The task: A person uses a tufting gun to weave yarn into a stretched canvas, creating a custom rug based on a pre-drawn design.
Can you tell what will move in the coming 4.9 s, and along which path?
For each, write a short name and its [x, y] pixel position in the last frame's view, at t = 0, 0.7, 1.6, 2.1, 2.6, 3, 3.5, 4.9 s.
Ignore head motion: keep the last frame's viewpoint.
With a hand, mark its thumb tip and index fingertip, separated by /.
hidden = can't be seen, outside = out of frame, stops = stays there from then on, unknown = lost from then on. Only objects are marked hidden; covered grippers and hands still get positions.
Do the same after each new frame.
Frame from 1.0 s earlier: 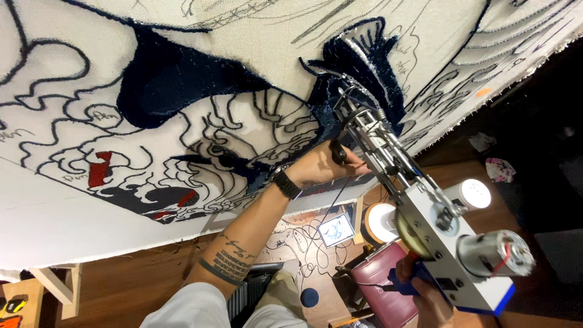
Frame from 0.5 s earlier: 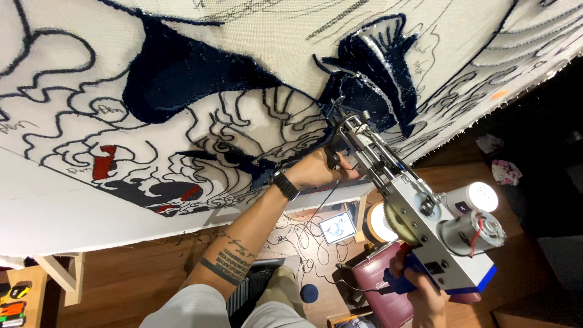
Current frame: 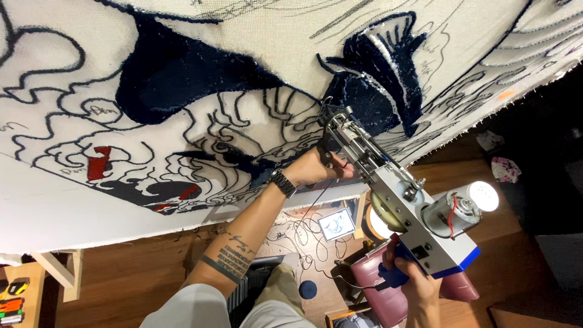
silver and blue tufting gun: [401, 196] [383, 179] [372, 170] [377, 167] [385, 161] [387, 157] [403, 166] [436, 222]
left hand: [351, 176]/[352, 170] [351, 152]/[348, 157] [343, 146]/[341, 143] [339, 138]/[339, 136] [345, 132]/[330, 125] [352, 124]/[355, 116] [347, 137]/[349, 130] [366, 202]/[373, 207]
right hand: [399, 260]/[400, 234] [376, 236]/[383, 223] [364, 226]/[364, 226] [362, 223]/[362, 207] [368, 220]/[367, 201] [373, 219]/[372, 214] [394, 229]/[395, 213] [438, 291]/[437, 256]

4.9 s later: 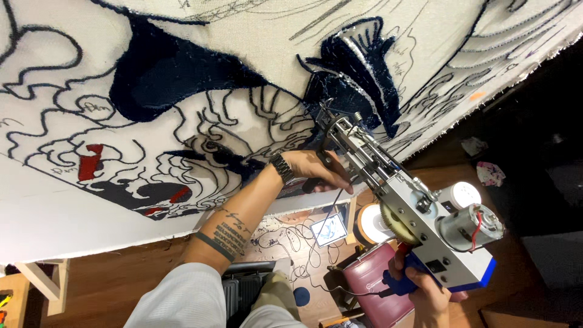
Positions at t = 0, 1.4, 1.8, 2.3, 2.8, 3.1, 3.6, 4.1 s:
silver and blue tufting gun: [410, 205] [384, 188] [386, 188] [382, 184] [369, 173] [352, 168] [339, 173] [342, 205]
left hand: [345, 187]/[352, 193] [333, 175]/[341, 177] [333, 177]/[335, 182] [334, 176]/[338, 177] [331, 157]/[335, 159] [323, 141]/[318, 138] [296, 141]/[290, 136] [304, 149]/[307, 152]
right hand: [414, 270]/[413, 239] [389, 249]/[391, 225] [390, 250]/[394, 225] [385, 246]/[386, 224] [360, 231]/[368, 212] [342, 221]/[351, 206] [323, 221]/[327, 213] [330, 260]/[326, 260]

